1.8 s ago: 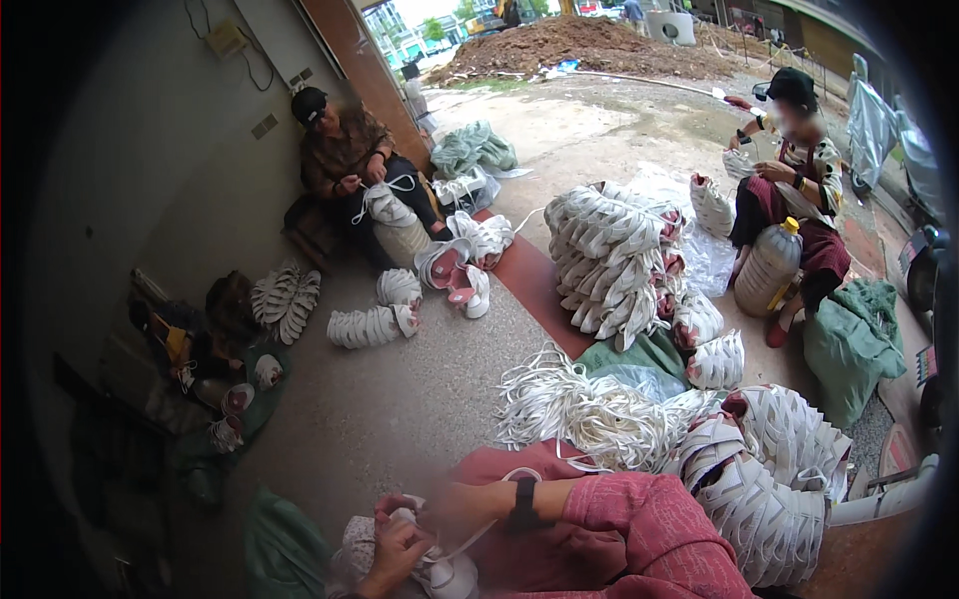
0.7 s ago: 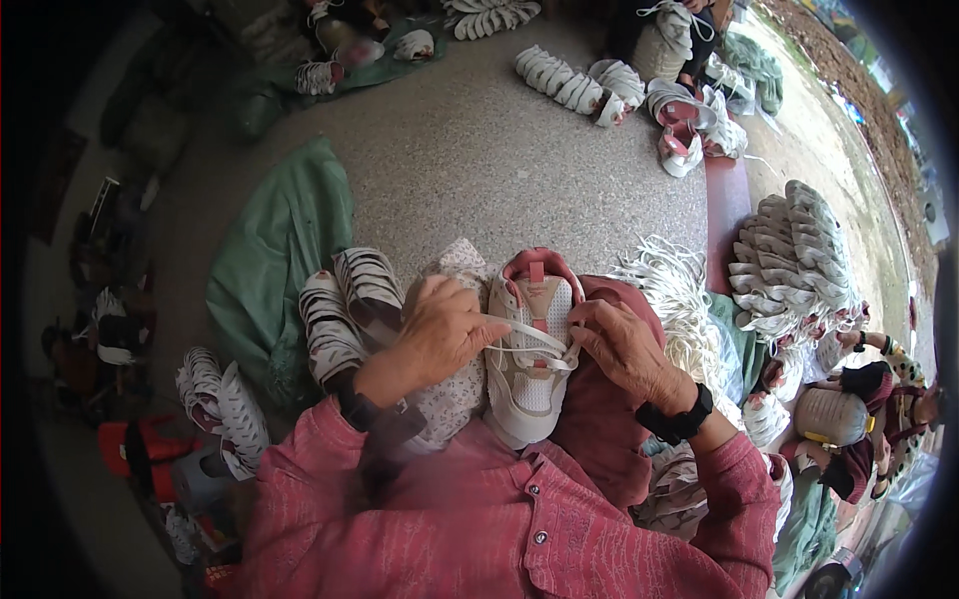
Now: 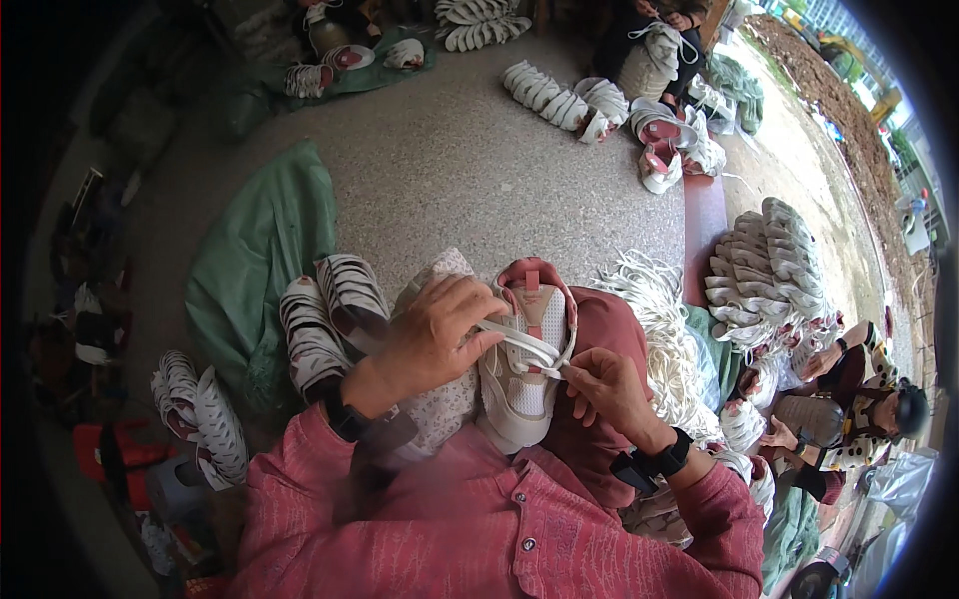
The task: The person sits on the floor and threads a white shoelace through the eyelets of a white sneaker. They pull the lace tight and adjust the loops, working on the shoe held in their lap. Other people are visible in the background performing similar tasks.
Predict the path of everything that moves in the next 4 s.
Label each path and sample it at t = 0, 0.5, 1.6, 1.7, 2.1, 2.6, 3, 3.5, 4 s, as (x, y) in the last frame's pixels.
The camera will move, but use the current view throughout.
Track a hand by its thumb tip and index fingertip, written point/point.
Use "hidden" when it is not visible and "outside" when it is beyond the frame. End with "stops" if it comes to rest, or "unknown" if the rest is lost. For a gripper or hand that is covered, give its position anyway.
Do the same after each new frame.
white shoelace: (529, 349) (550, 362) (496, 325) (506, 325) (503, 355) (466, 359) (474, 355) (506, 370) (505, 376)
left hand: (498, 336)/(501, 317) (540, 362)/(541, 341) (442, 307)/(477, 316) (421, 283)/(447, 289) (237, 299)/(246, 290) (160, 327)/(166, 310) (402, 320)/(413, 325) (495, 361)/(487, 362) (500, 356)/(498, 340)
right hand: (568, 368)/(566, 376) (589, 363)/(578, 364) (538, 341)/(543, 327) (546, 346)/(553, 341) (840, 432)/(815, 448) (561, 363)/(556, 352) (524, 362)/(525, 363) (512, 381)/(518, 362) (510, 387)/(513, 361)

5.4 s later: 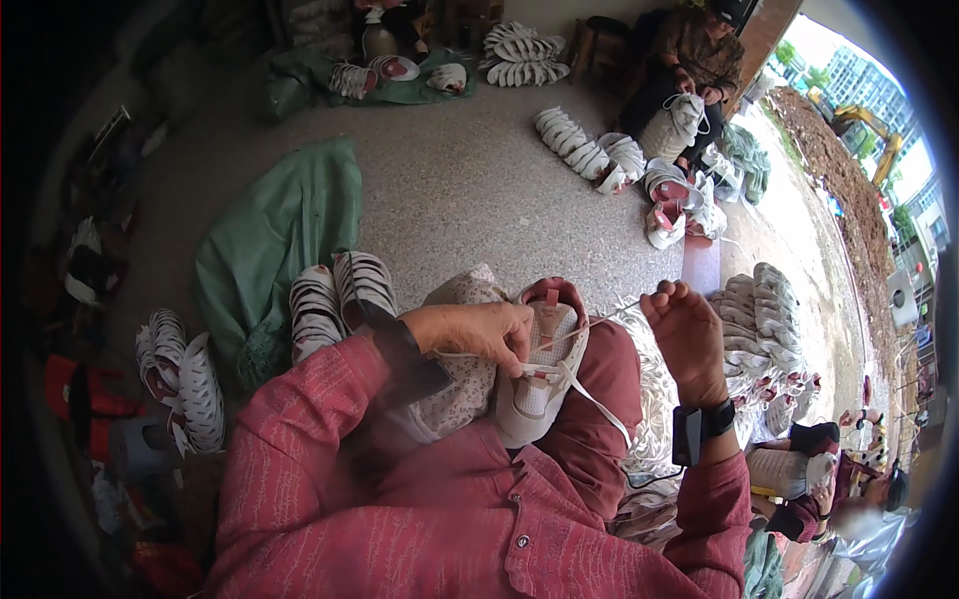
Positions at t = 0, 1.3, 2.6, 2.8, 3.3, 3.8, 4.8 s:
white shoelace: (551, 367) (585, 390) (549, 371) (543, 374) (548, 366) (558, 369) (563, 374)
left hand: (514, 381)/(518, 370) (564, 386)/(566, 376) (512, 372)/(490, 356) (486, 342)/(459, 343) (491, 330)/(483, 319) (565, 353)/(567, 347) (563, 365)/(571, 355)

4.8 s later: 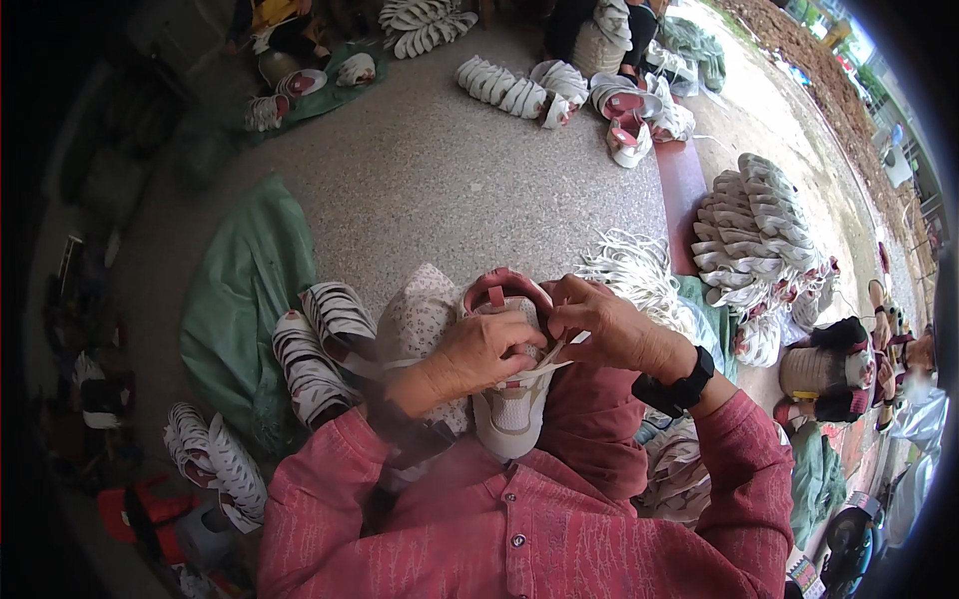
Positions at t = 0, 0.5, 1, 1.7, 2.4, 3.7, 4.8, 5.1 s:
white sneaker with pink lining: (511, 371) (511, 373) (508, 372) (495, 365) (516, 362) (529, 359) (520, 353) (527, 352)
white shoelace: (533, 371) (535, 369) (530, 366) (476, 343) (495, 351) (509, 367) (471, 351) (457, 367)
left hand: (530, 361)/(537, 347) (518, 331)/(515, 329) (530, 347)/(536, 336) (222, 216)/(218, 217) (469, 346)/(468, 314) (511, 351)/(476, 337) (383, 344)/(416, 346) (247, 361)/(258, 360)
right hand: (563, 356)/(560, 333) (562, 357)/(560, 336) (559, 360)/(554, 342) (556, 353)/(553, 342) (545, 371)/(544, 363) (589, 354)/(581, 343) (524, 333)/(519, 307) (565, 339)/(556, 325)

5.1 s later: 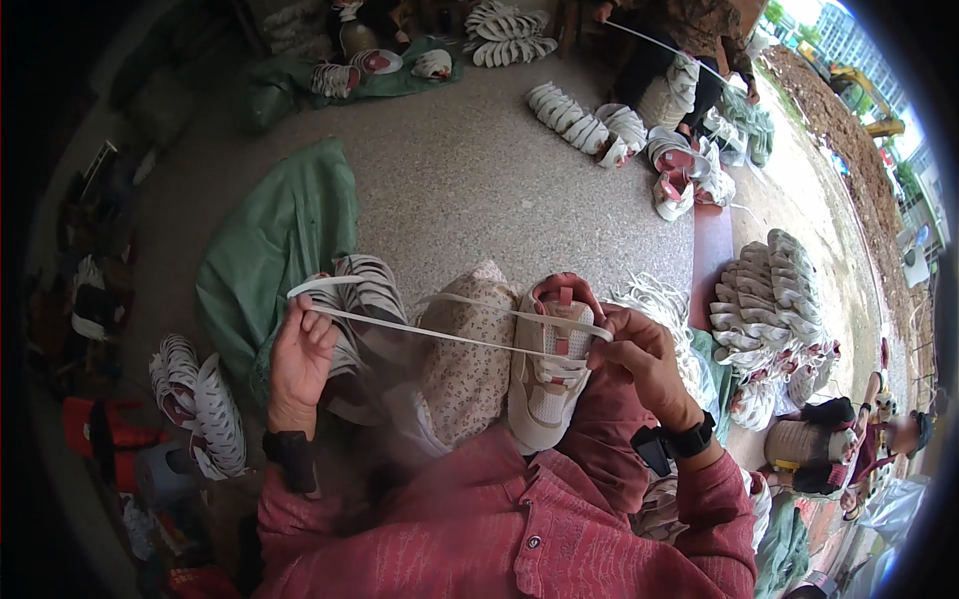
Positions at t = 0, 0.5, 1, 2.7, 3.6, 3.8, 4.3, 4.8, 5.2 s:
white shoelace: (517, 349) (536, 366) (528, 367) (557, 364) (581, 354) (586, 378) (551, 356) (569, 363) (567, 357)
left hand: (293, 299)/(306, 302) (244, 314)/(256, 311) (512, 346)/(508, 343) (550, 364)/(537, 348) (529, 377)/(545, 358) (561, 375)/(573, 353) (303, 300)/(330, 296) (221, 325)/(232, 317) (457, 326)/(467, 307)
right hand: (614, 344)/(608, 332) (756, 422)/(753, 420) (546, 384)/(547, 359) (633, 323)/(635, 322) (847, 360)/(848, 363) (892, 488)/(870, 509) (625, 372)/(628, 358) (800, 382)/(787, 398) (818, 398)/(816, 379)

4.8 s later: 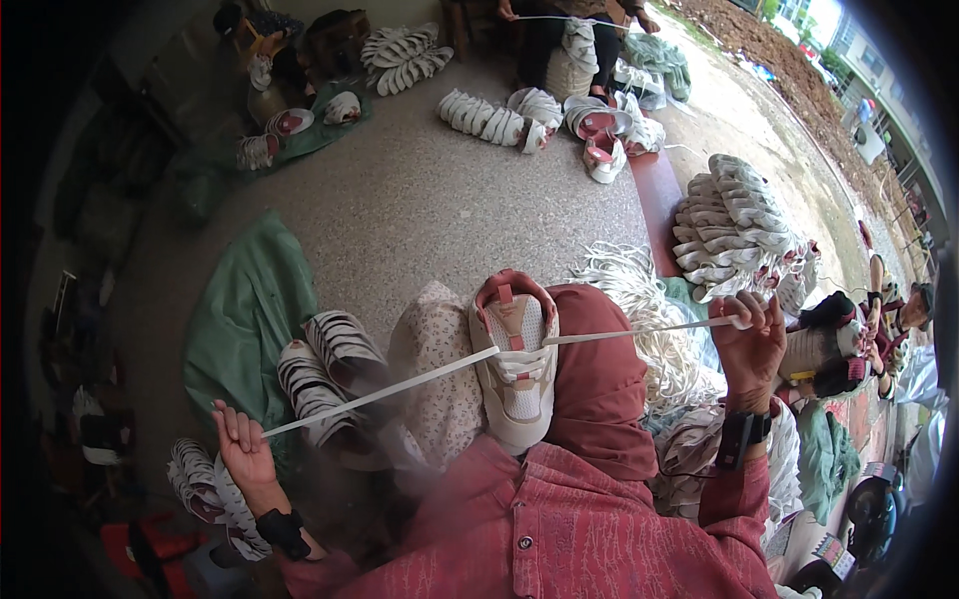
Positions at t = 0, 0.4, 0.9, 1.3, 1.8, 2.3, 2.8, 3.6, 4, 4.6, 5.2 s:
white sneaker with pink lining: (515, 361) (515, 361) (514, 363) (513, 365) (512, 365) (511, 373) (533, 392) (524, 372) (525, 367) (527, 364) (539, 369)
white shoelace: (518, 356) (542, 347) (521, 359) (519, 364) (518, 362) (487, 356) (502, 345) (490, 342) (505, 346) (484, 341) (500, 345)
left hand: (213, 412)/(221, 401) (415, 351)/(421, 331) (535, 309)/(529, 306) (532, 299)/(535, 309) (530, 297)/(536, 306) (531, 298)/(544, 291) (308, 308)/(335, 348) (499, 342)/(503, 328) (494, 342)/(491, 337) (449, 347)/(437, 348) (445, 328)/(445, 359)
right hand: (774, 299)/(765, 320) (804, 308)/(796, 290) (569, 336)/(564, 328) (537, 349)/(535, 338) (542, 338)/(540, 331) (516, 344)/(504, 331) (433, 199)/(414, 229) (527, 348)/(521, 343) (518, 340)/(508, 329) (531, 303)/(527, 293) (549, 314)/(538, 300)

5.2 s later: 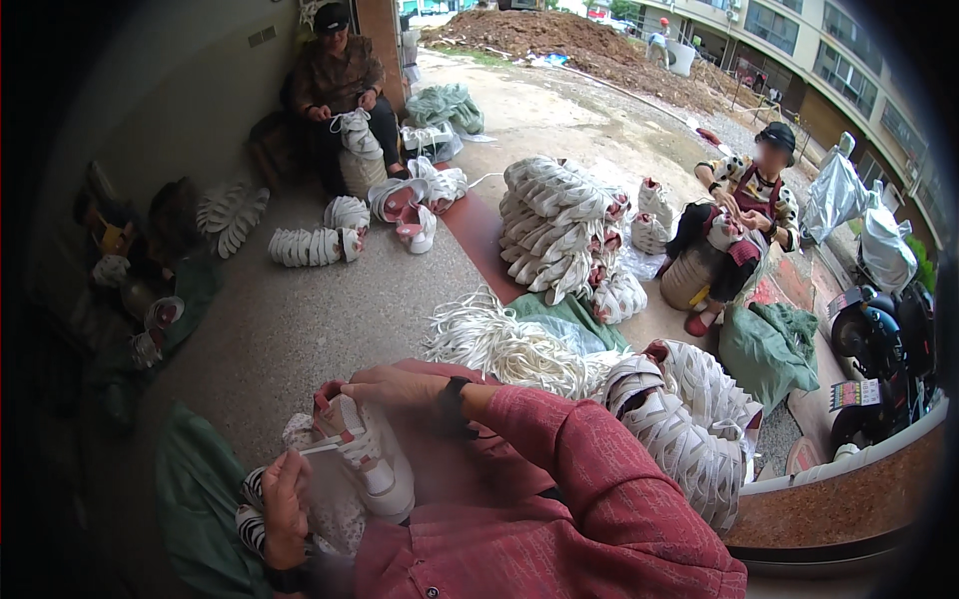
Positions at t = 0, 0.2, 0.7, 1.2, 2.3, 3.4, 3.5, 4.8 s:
white shoelace: (336, 445) (325, 453) (316, 464) (321, 461) (335, 449) (354, 447) (355, 447) (363, 447)
left hand: (289, 450)/(302, 472) (189, 509)/(209, 521) outside/(152, 594) unknown
right hand: (362, 404)/(355, 397) (370, 409)/(354, 397) (371, 413)/(349, 390) (365, 397)/(351, 392) (343, 410)/(350, 398) (337, 404)/(341, 408) stops

